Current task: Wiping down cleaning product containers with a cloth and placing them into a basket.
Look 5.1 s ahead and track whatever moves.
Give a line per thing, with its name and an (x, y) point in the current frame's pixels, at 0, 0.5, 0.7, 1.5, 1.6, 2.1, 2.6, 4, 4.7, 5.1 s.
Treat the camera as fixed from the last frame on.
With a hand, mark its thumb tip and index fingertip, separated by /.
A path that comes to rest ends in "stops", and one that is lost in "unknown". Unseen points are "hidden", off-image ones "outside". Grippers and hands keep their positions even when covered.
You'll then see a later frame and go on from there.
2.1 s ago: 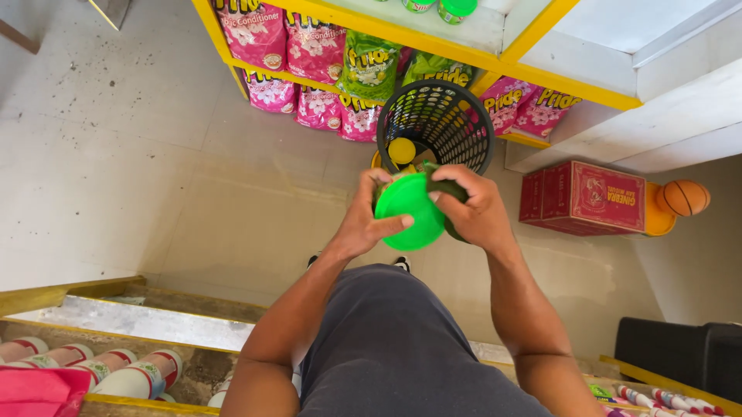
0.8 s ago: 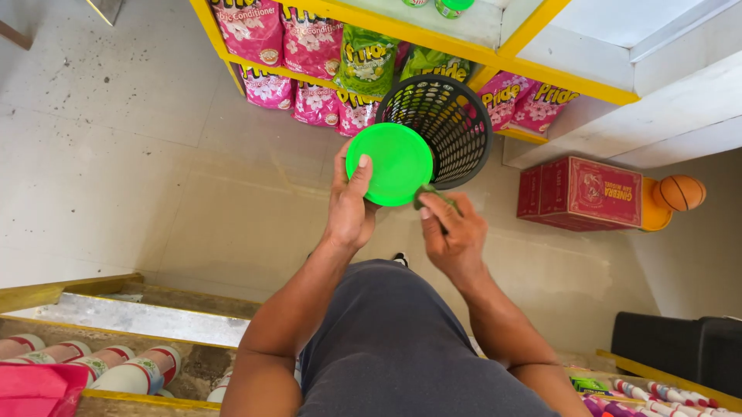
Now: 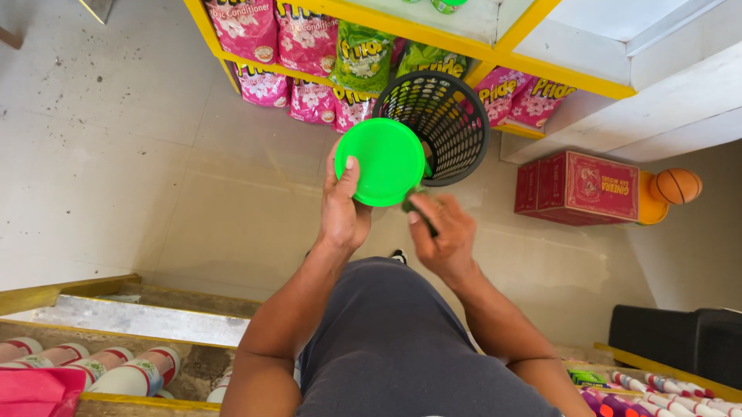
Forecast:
green-lidded dishwashing paste tub: (380, 162) (397, 192) (414, 185) (410, 214) (404, 213) (386, 182) (396, 210) (399, 202) (392, 201) (391, 189)
dark green cloth: (416, 208) (448, 202) (442, 229) (426, 172) (422, 180) (429, 219) (453, 201) (441, 173) (422, 180) (406, 214)
left hand: (351, 159)/(346, 138) (356, 168)/(373, 151) (378, 207)/(379, 141) (394, 189)/(403, 169) (392, 185)/(400, 168) (348, 152)/(377, 158) (359, 175)/(391, 183) (371, 172)/(391, 169) (370, 175)/(389, 157) (360, 168)/(377, 155)
right hand: (413, 211)/(407, 195) (428, 204)/(435, 164) (456, 184)/(456, 158) (429, 183)/(419, 179) (415, 194)/(400, 189) (412, 230)/(409, 226) (451, 203)/(440, 191) (433, 189)/(418, 171) (412, 195)/(397, 172) (399, 229)/(383, 214)

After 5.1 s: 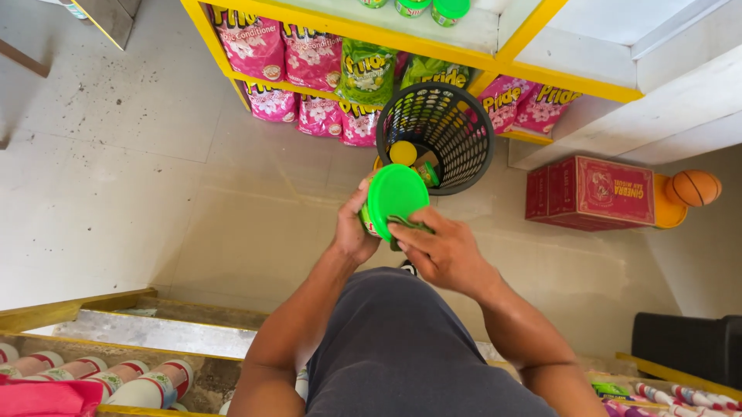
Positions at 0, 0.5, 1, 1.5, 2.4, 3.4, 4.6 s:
green-lidded dishwashing paste tub: (394, 202) (393, 201) (405, 199) (388, 170) (458, 171) (478, 195) (463, 244)
dark green cloth: (408, 227) (435, 218) (435, 174) (417, 194) (480, 184) (502, 183) (496, 201)
left hand: (363, 181)/(381, 168) (350, 187)/(376, 177) (395, 188)/(394, 162) (366, 161)/(362, 146) (442, 182)/(423, 143) (468, 177)/(484, 169) (447, 243)/(452, 211)
right hand: (402, 243)/(385, 228) (475, 183)/(449, 172) (412, 187)/(415, 154) (394, 182)/(420, 155) (466, 206)/(463, 173) (496, 183)/(497, 176) (498, 209)/(484, 210)

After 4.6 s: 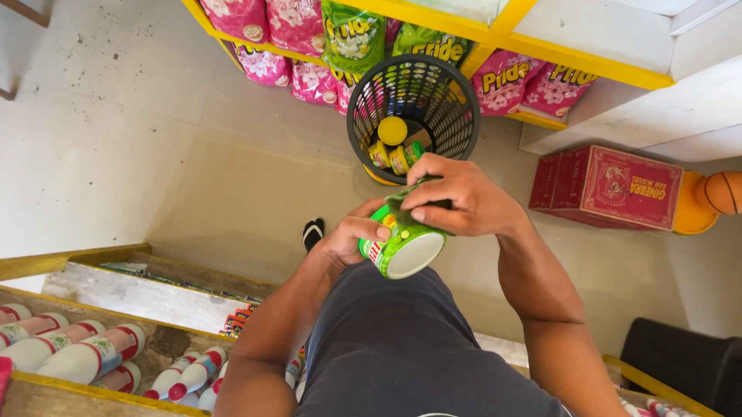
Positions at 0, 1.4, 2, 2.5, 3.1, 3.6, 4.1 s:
green-lidded dishwashing paste tub: (405, 241) (320, 227) (341, 221) (343, 235) (330, 206) (350, 226) (327, 196)
dark green cloth: (415, 202) (300, 191) (391, 206) (348, 197) (368, 259) (377, 202) (380, 243)
left hand: (384, 239)/(400, 202) (315, 213)/(335, 197) (324, 213)/(350, 196) (329, 224)/(352, 208) (297, 197)/(319, 176) (351, 259)/(352, 186) (325, 213)/(314, 155)
right hand: (416, 211)/(402, 210) (294, 187)/(288, 191) (371, 196)/(376, 197) (339, 188)/(334, 198) (388, 204)/(387, 199) (352, 200)/(361, 192) (400, 195)/(405, 191)

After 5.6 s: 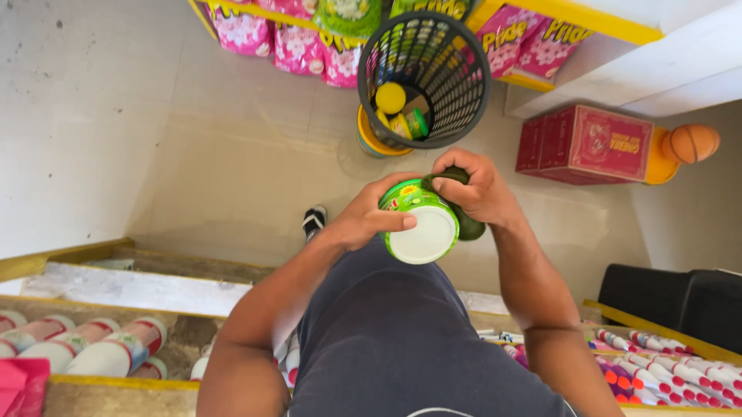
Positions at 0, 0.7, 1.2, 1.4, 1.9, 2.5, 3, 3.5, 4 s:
green-lidded dishwashing paste tub: (417, 221) (392, 180) (398, 180) (381, 182) (390, 164) (387, 183) (418, 186) (472, 176) (476, 221)
dark green cloth: (459, 199) (431, 185) (468, 162) (387, 173) (385, 191) (409, 168) (452, 189) (504, 165) (495, 194)
left hand: (412, 227)/(420, 179) (349, 158)/(376, 134) (377, 171)/(386, 126) (372, 168)/(379, 126) (368, 157)/(376, 117) (379, 183)/(379, 131) (397, 197)/(393, 145) (487, 194)/(481, 122) (498, 234)/(475, 179)
right hand: (433, 187)/(431, 174) (426, 190)/(435, 151) (492, 162)/(497, 108) (383, 229)/(389, 165) (378, 236)/(372, 190) (426, 174)/(411, 122) (453, 176)/(454, 140) (526, 167)/(518, 123) (486, 203)/(477, 162)

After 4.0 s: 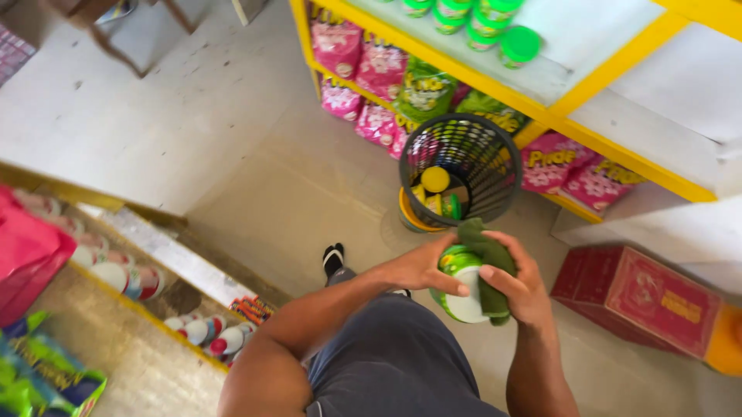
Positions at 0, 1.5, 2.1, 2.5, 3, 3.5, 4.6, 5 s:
green-lidded dishwashing paste tub: (464, 284) (473, 247) (467, 250) (435, 255) (425, 235) (403, 244) (375, 250) (375, 248)
dark green cloth: (490, 266) (510, 274) (500, 302) (479, 262) (470, 249) (440, 260) (421, 262) (423, 260)
left hand: (473, 295)/(477, 247) (439, 216)/(465, 210) (440, 215)/(464, 211) (418, 221)/(438, 220) (423, 199)/(442, 206) (405, 211)/(418, 223) (374, 222)/(385, 227) (373, 221)/(384, 225)
right hand: (478, 271)/(482, 233) (485, 288)/(493, 265) (485, 316)/(501, 276) (462, 268)/(481, 228) (461, 245)/(479, 225) (434, 258)/(452, 243) (416, 261)/(427, 244) (418, 258)/(428, 242)

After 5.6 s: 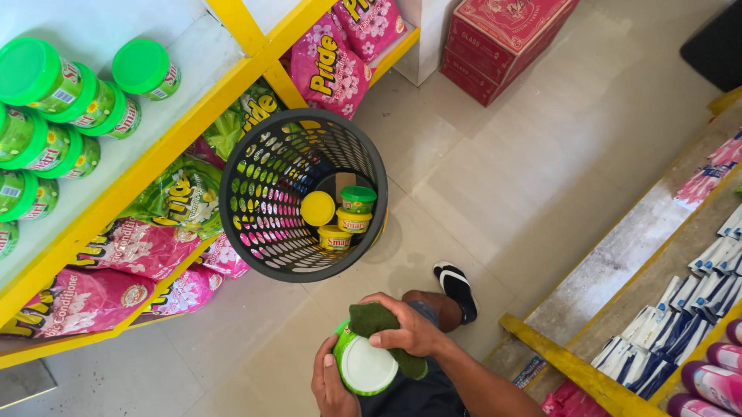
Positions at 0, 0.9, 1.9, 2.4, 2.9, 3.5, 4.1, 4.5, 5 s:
green-lidded dishwashing paste tub: (365, 359) (372, 369) (367, 368) (365, 379) (381, 350) outside outside outside outside
dark green cloth: (381, 328) (405, 328) (420, 298) (421, 304) (417, 304) outside outside outside outside
left hand: (329, 359)/(338, 338) (338, 358)/(352, 342) (337, 355)/(347, 345) (333, 366)/(341, 353) (343, 343)/(349, 322) outside outside outside outside
right hand: (377, 343)/(360, 311) (402, 343)/(388, 311) (420, 308)/(405, 283) (422, 316)/(405, 290) (418, 321)/(397, 284) outside outside outside outside

